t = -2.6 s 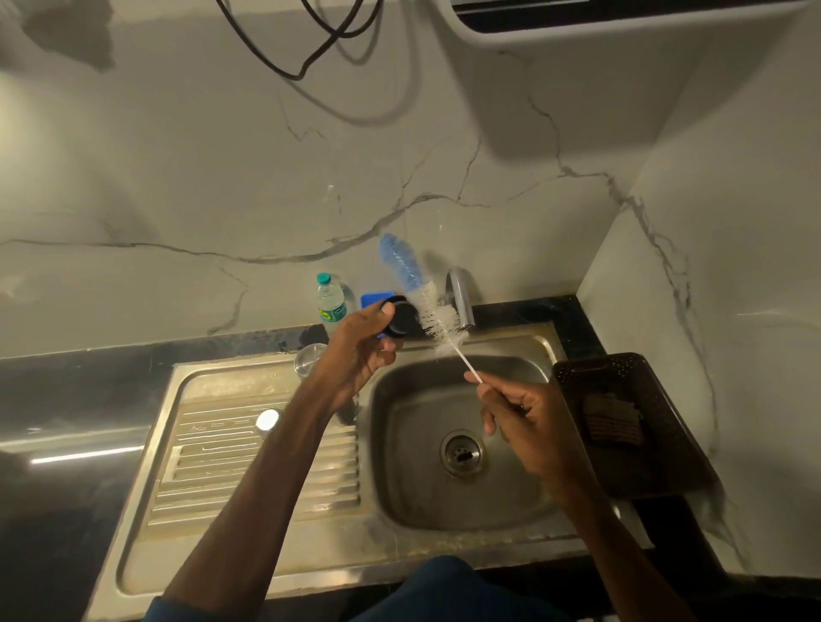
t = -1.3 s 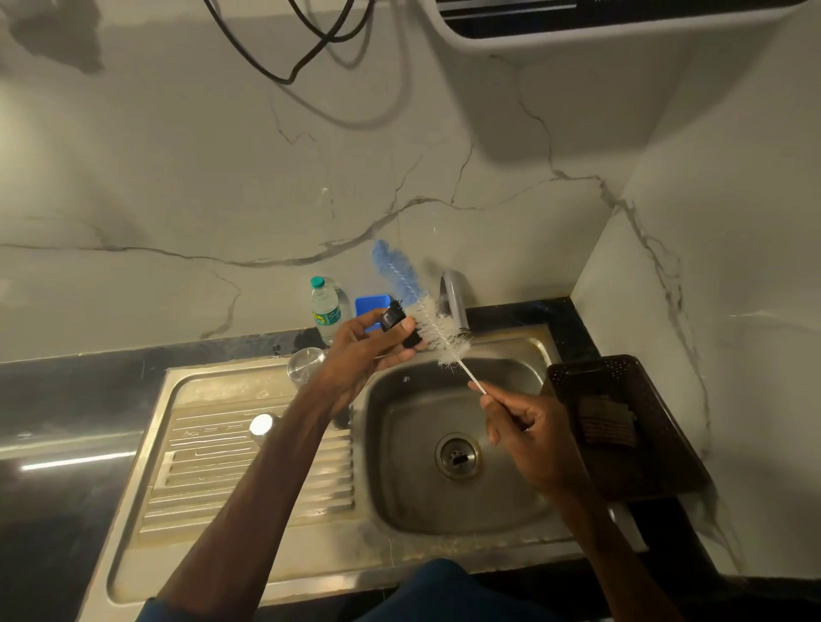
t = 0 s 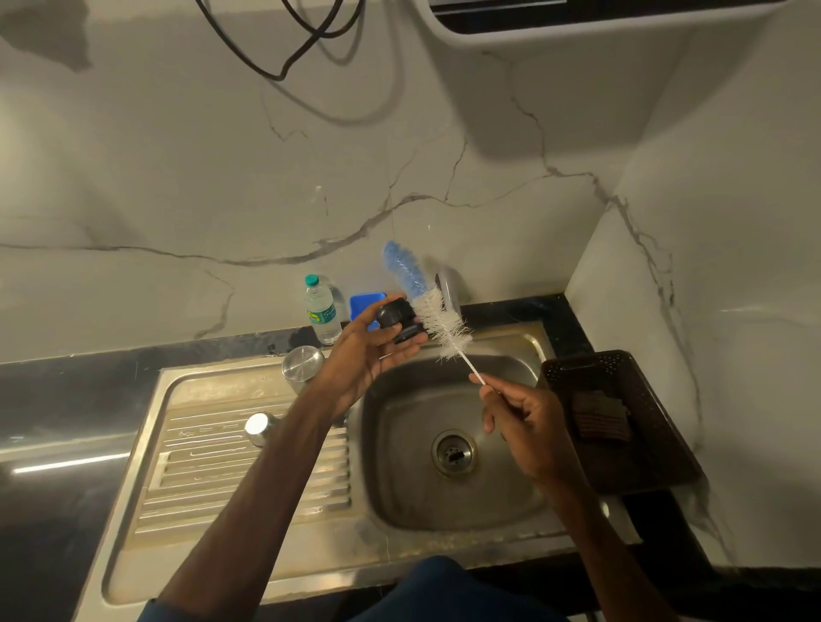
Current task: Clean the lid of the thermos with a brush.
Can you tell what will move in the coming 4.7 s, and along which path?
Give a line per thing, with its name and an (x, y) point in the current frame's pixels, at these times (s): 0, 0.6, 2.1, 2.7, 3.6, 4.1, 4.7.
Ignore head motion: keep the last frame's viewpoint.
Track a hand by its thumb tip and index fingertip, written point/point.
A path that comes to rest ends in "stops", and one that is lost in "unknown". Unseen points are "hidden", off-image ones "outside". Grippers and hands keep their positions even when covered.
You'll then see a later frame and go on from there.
black thermos lid: (400, 319) (411, 324) (409, 315) (412, 328) (416, 328) (421, 320) (408, 314)
left hand: (396, 328)/(402, 303) (410, 323)/(413, 317) (416, 315)/(411, 299) (422, 343)/(417, 320) (422, 331)/(428, 324) (427, 317)/(434, 312) (403, 304)/(422, 307)
right hand: (490, 390)/(478, 370) (493, 390)/(480, 374) (484, 388)/(474, 367) (493, 395)/(481, 374) (493, 394)/(484, 374) (496, 396)/(487, 374) (490, 407)/(481, 384)

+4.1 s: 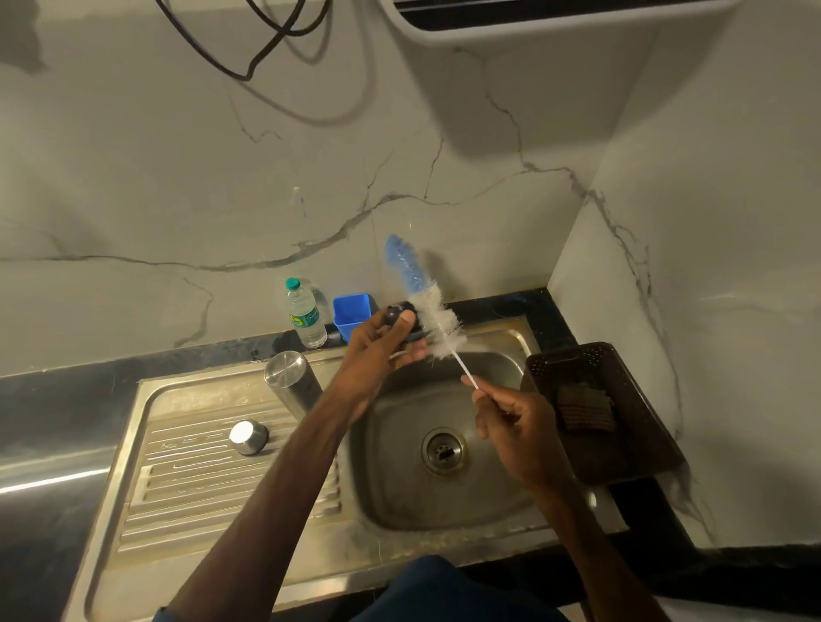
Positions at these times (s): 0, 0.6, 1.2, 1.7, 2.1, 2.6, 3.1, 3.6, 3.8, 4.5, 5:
black thermos lid: (403, 321) (390, 315) (408, 318) (405, 326) (404, 321) (404, 326) (413, 316) (401, 310) (403, 314) (386, 311) (382, 302)
left hand: (409, 318)/(416, 313) (385, 306)/(404, 308) (411, 308)/(422, 306) (411, 319)/(418, 318) (396, 318)/(410, 313) (413, 314)/(422, 315) (414, 307)/(424, 303) (397, 305)/(409, 301) (395, 310)/(411, 307) (384, 295)/(403, 294) (378, 301)/(384, 297)

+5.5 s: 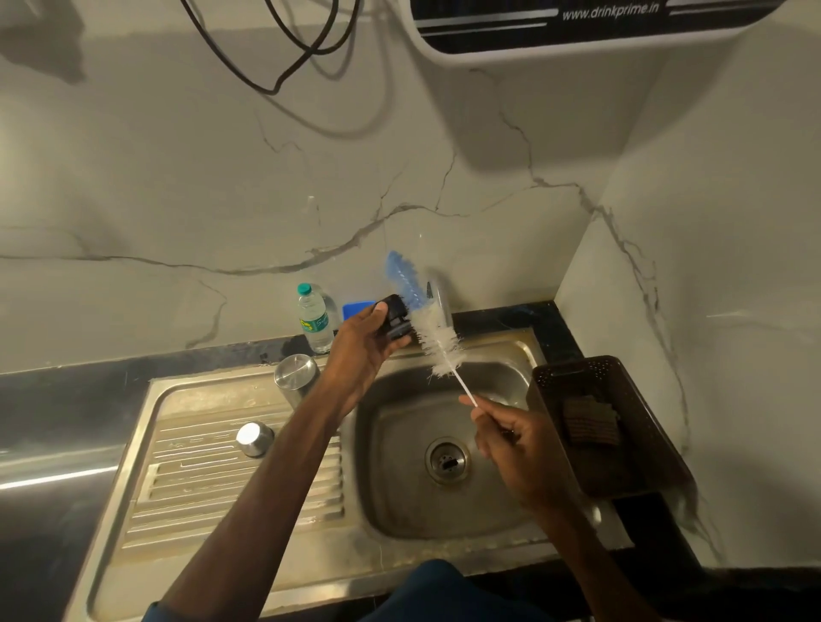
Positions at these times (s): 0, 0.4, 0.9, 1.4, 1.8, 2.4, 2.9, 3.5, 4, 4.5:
blue and white bottle brush: (440, 344) (439, 342) (448, 344) (446, 342) (453, 342) (443, 347) (447, 337) (457, 338) (434, 294) (436, 340)
black thermos lid: (393, 317) (394, 319) (404, 315) (405, 320) (407, 311) (399, 326) (409, 326) (412, 325) (431, 350) (403, 338)
left hand: (384, 312)/(399, 311) (406, 310)/(412, 309) (402, 312)/(408, 311) (391, 320)/(401, 318) (402, 315)/(410, 308) (403, 312)/(414, 313) (399, 317)/(412, 316) (400, 322)/(412, 311) (419, 345)/(432, 329) (403, 333)/(405, 317)
right hand: (480, 412)/(468, 390) (478, 409)/(466, 389) (486, 410)/(474, 390) (483, 410)/(471, 389) (488, 409)/(474, 389) (479, 410)/(466, 391) (481, 404)/(466, 388) (489, 404)/(478, 387) (444, 367)/(449, 341) (477, 397)/(463, 398)

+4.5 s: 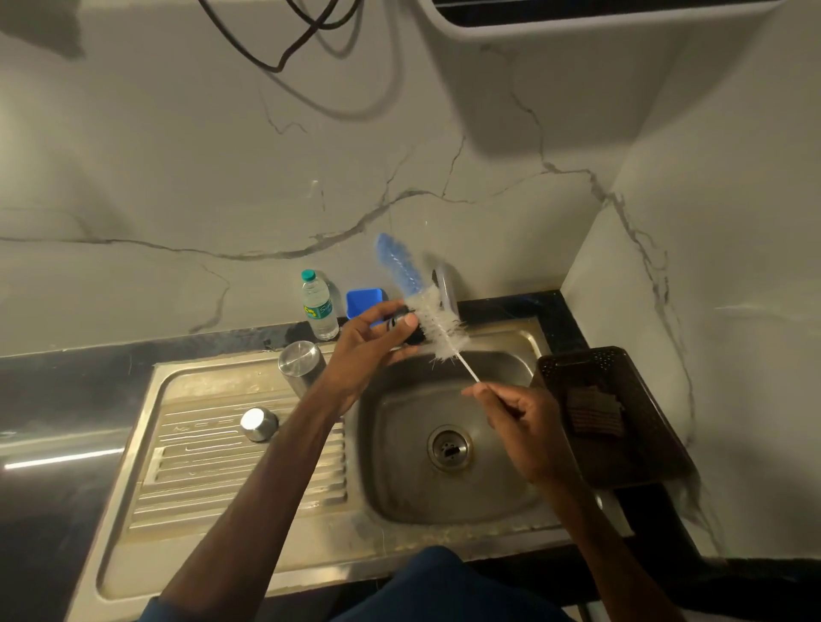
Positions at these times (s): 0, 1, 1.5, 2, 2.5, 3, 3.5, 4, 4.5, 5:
blue and white bottle brush: (443, 328) (440, 321) (435, 329) (417, 258) (410, 269) (419, 274) (438, 264) (432, 278) (448, 280) (440, 298)
black thermos lid: (409, 326) (404, 309) (389, 304) (416, 339) (423, 341) (427, 345) (439, 349) (441, 357) (447, 354) (414, 330)
left hand: (410, 321)/(411, 305) (399, 305)/(407, 289) (379, 302)/(391, 289) (397, 323)/(421, 326) (390, 322)/(410, 317) (428, 345)/(420, 315) (444, 359)/(429, 334) (444, 370)/(423, 351) (463, 373)/(430, 342) (407, 335)/(416, 305)
right hand: (483, 386)/(468, 387) (481, 384)/(465, 388) (474, 392)/(457, 398) (414, 355)/(433, 311) (407, 368)/(430, 318) (412, 364)/(437, 321) (420, 370)/(456, 330) (421, 371)/(446, 330) (427, 370)/(453, 334) (472, 358)/(460, 345)

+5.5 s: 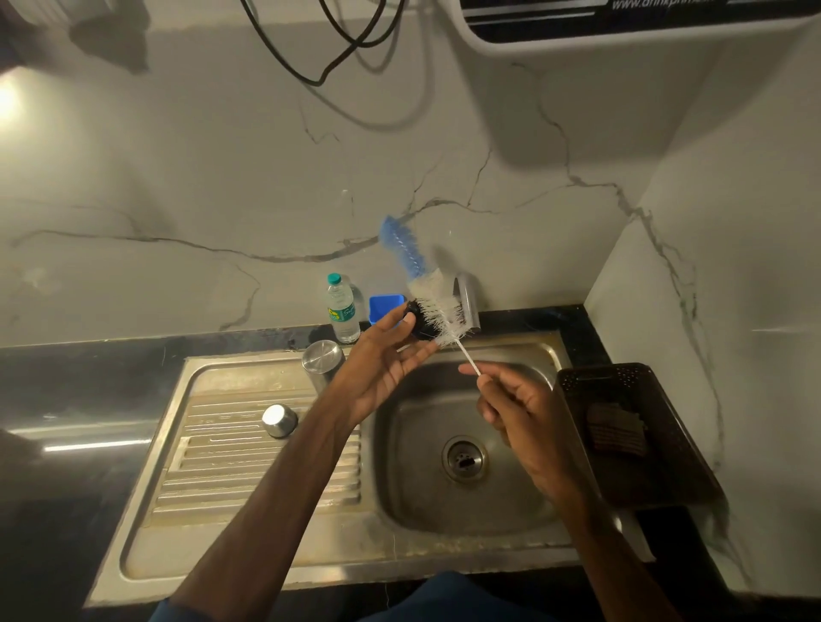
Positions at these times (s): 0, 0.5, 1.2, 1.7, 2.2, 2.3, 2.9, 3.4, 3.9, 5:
blue and white bottle brush: (444, 317) (449, 313) (454, 316) (456, 320) (461, 314) (465, 313) (457, 316) (454, 321) (456, 320) (443, 318)
black thermos lid: (421, 319) (413, 305) (413, 301) (397, 280) (421, 304) (426, 306) (418, 312) (411, 310) (418, 314) (403, 307)
left hand: (415, 323)/(424, 311) (405, 305)/(412, 287) (411, 301)/(411, 277) (395, 281)/(393, 263) (419, 304)/(421, 288) (425, 305)/(425, 287) (422, 301)/(423, 290) (413, 298)/(414, 292) (421, 304)/(422, 298) (404, 291)/(406, 291)
right hand: (488, 381)/(469, 370) (484, 377)/(472, 363) (492, 378)/(481, 365) (492, 383)/(480, 384) (498, 376)/(486, 363) (501, 371)/(489, 357) (495, 379)/(482, 370) (490, 383)/(480, 373) (490, 379)/(481, 371) (484, 373)/(476, 364)

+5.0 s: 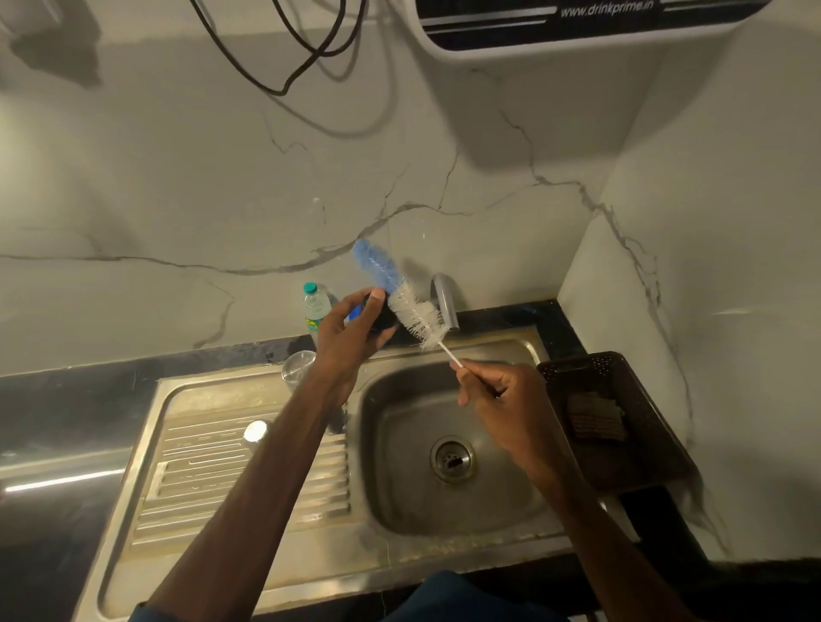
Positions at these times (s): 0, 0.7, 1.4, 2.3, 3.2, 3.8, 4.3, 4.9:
blue and white bottle brush: (422, 321) (412, 312) (400, 316) (373, 368) (370, 376) (352, 363) (357, 373) (361, 381)
black thermos lid: (381, 312) (383, 320) (367, 342) (359, 359) (350, 369) (246, 362) (281, 416) (292, 422)
left hand: (382, 296)/(384, 296) (376, 306)/(384, 304) (373, 337)/(362, 323) (360, 357)/(357, 334) (359, 376)/(352, 352) (261, 372)/(242, 346) (289, 425)/(281, 401) (297, 435)/(290, 412)
right hand: (465, 371)/(457, 363) (449, 360)/(442, 361) (418, 355)/(417, 364) (382, 346)/(355, 362) (368, 357)/(348, 380) (340, 349)/(334, 361) (337, 371)/(342, 373) (342, 385)/(347, 386)

